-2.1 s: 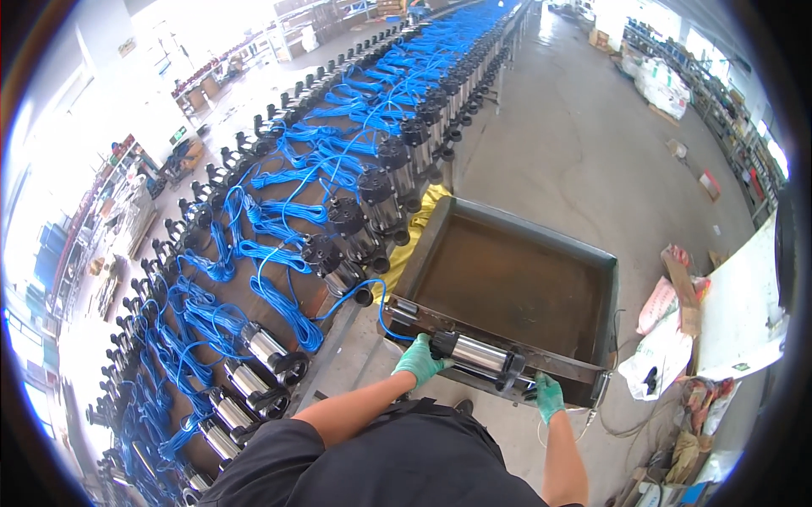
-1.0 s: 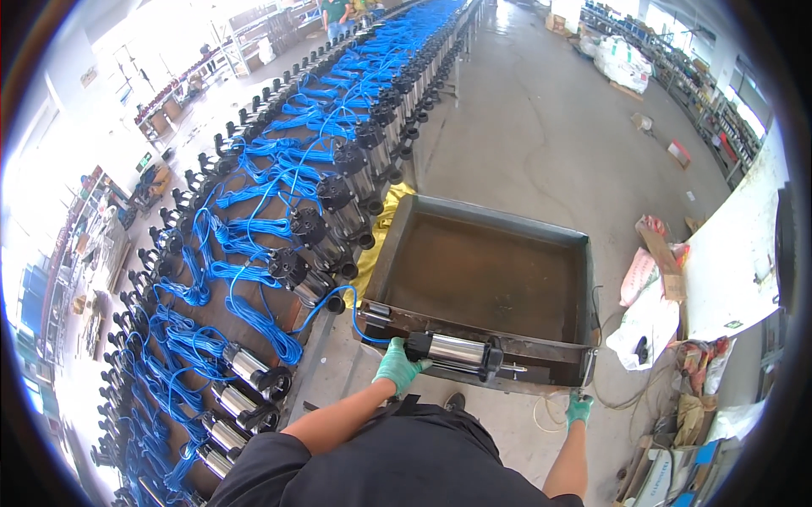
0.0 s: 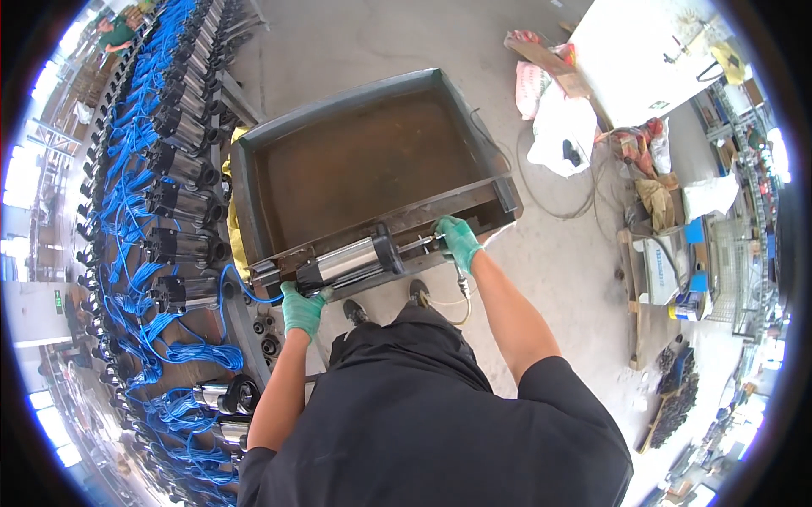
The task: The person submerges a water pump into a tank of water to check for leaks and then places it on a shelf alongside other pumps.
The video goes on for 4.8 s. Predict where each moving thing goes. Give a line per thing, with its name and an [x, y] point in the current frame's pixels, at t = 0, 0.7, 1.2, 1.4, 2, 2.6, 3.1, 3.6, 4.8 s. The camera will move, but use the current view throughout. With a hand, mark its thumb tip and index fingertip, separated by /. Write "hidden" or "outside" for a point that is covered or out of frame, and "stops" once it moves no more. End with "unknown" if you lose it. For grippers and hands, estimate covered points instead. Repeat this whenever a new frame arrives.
steel water pump with black ends and blue cable: [346, 261] [343, 262] [343, 263] [345, 263] [367, 257] [373, 257] [374, 256] [375, 254] [368, 258]
metal air inflator with hose: [454, 253] [452, 254] [508, 205] stops
T-shaped metal valve fitting: [264, 275] [264, 275] [264, 275] [264, 275] [264, 275] [266, 276] [279, 289] [290, 287] [295, 288]
left hand: [331, 290]/[302, 278] [328, 290]/[299, 279] [326, 292]/[301, 282] [328, 292]/[300, 284] [272, 295]/[266, 286] [265, 281]/[265, 271] [277, 286]/[278, 280] [283, 275]/[294, 281] [294, 289]/[297, 279]
right hand: [443, 226]/[435, 229] [437, 226]/[431, 232] [509, 210]/[509, 202] [507, 190]/[509, 184] [455, 179]/[459, 167] [373, 228]/[377, 222] unknown

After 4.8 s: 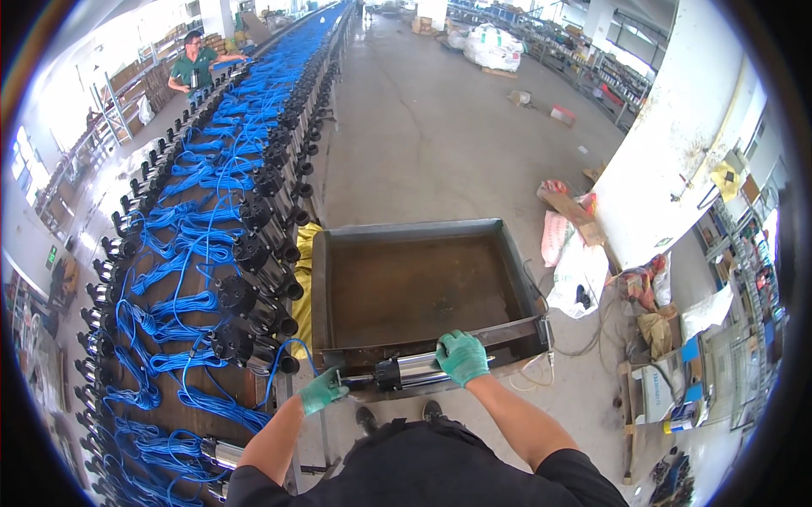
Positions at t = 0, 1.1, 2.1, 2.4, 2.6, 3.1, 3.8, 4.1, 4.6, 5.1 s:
metal air inflator with hose: [549, 337] [549, 337] [549, 337] [549, 337] [549, 337] [549, 337] [553, 343] [536, 341] [378, 386] [325, 398]
left hand: [346, 381]/[348, 373] [343, 377]/[346, 370] [343, 388]/[343, 380] [345, 382]/[347, 377] [340, 379]/[344, 366] [338, 371]/[342, 375] [302, 375]/[297, 363] [331, 377]/[320, 360] [335, 352]/[343, 350] [307, 362]/[318, 375]
right hand: [442, 346]/[445, 345] [440, 347]/[444, 345] [440, 349]/[443, 348] [444, 341]/[448, 340] [443, 342]/[447, 341] [440, 344]/[444, 344] [545, 344]/[553, 343] [524, 340]/[522, 342] [384, 405]/[380, 387] [443, 350]/[444, 347]

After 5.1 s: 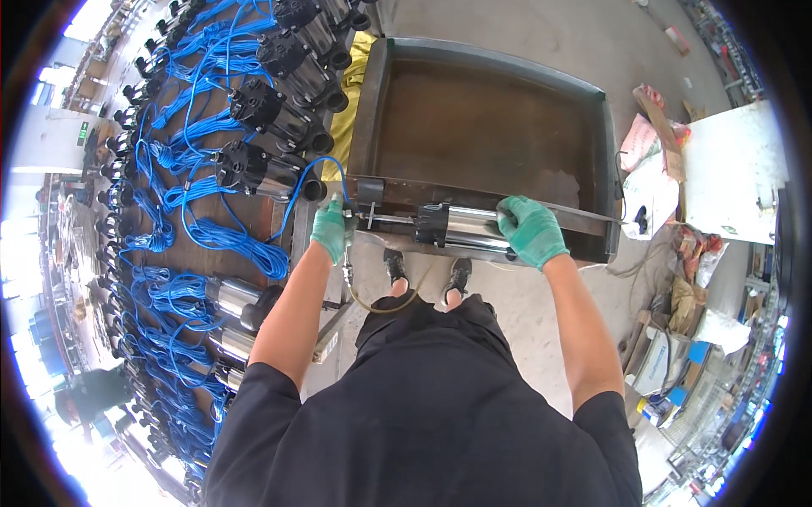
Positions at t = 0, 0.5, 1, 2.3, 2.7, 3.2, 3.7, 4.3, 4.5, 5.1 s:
steel water pump with black ends and blue cable: [471, 229] [471, 232] [472, 233] [474, 226] [474, 226] [474, 226] [472, 229] [535, 213] [544, 171] [495, 163]
metal air inflator with hose: [349, 238] [347, 235] [346, 236] [468, 240] [667, 310] [608, 250] stops
T-shaped metal valve fitting: [384, 218] [384, 218] [384, 218] [384, 218] [384, 218] [384, 218] [384, 218] [436, 177] [454, 133] [430, 155]
left hand: [337, 190]/[348, 208] [345, 195]/[353, 210] [349, 197]/[357, 213] [414, 177]/[434, 187] [484, 224]/[487, 226] [384, 236]/[390, 233] [342, 206]/[351, 197] [337, 249]/[321, 248] [390, 211]/[376, 215] [419, 160]/[410, 169]
right hand: [504, 215]/[505, 211] [505, 218]/[506, 215] [506, 218]/[507, 217] [454, 277]/[461, 243] [657, 332]/[661, 323] [601, 261]/[606, 258] [534, 241]/[539, 222] [594, 217]/[585, 216] [597, 183]/[594, 180] [525, 158]/[528, 150]

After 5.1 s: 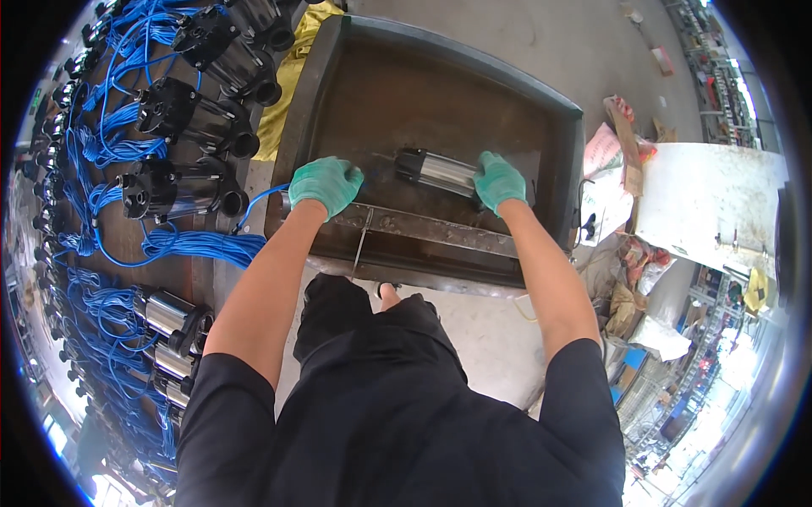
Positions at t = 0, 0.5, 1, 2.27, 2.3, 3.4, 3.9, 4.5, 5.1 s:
steel water pump with black ends and blue cable: [445, 174] [430, 165] [432, 165] [432, 165] [432, 165] [432, 165] [432, 165] [441, 166] [433, 171]
left hand: [359, 168]/[347, 175] [350, 172]/[339, 177] [344, 167]/[331, 173] [338, 166]/[324, 171] [338, 165]/[324, 171] [336, 164]/[322, 171] [334, 163]/[331, 146] [451, 151]/[449, 157] [428, 169]/[419, 161]
right hand: [481, 172]/[486, 162] [468, 175]/[475, 160] [549, 214]/[549, 212] [538, 209]/[538, 218] [538, 209]/[538, 218] [539, 208]/[538, 218] [538, 205]/[535, 217] [539, 204]/[530, 212] [539, 205]/[530, 212]

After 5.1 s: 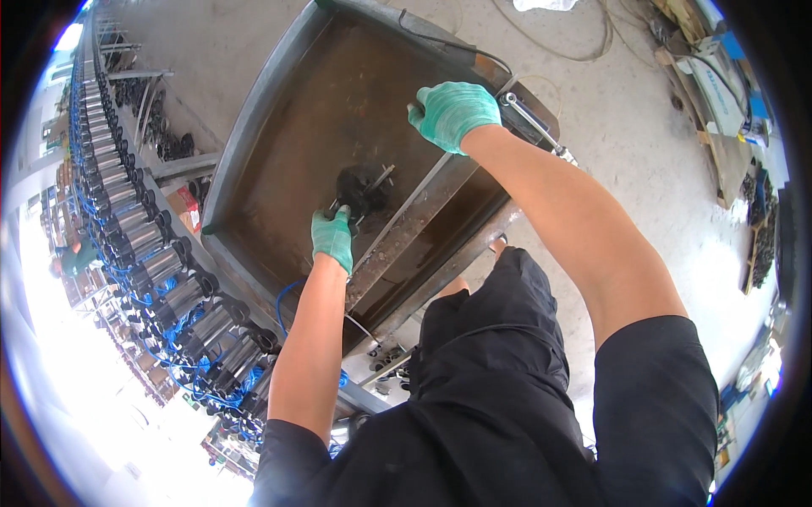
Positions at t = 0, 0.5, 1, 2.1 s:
steel water pump with black ends and blue cable: [351, 200] [360, 207] [358, 208] [354, 334]
left hand: [347, 204]/[338, 208] [353, 210]/[345, 215] [349, 208]/[341, 213] [399, 290]/[385, 297]
right hand: [418, 106]/[435, 112] [419, 106]/[435, 112] [417, 106]/[435, 108] [426, 238]/[430, 242]

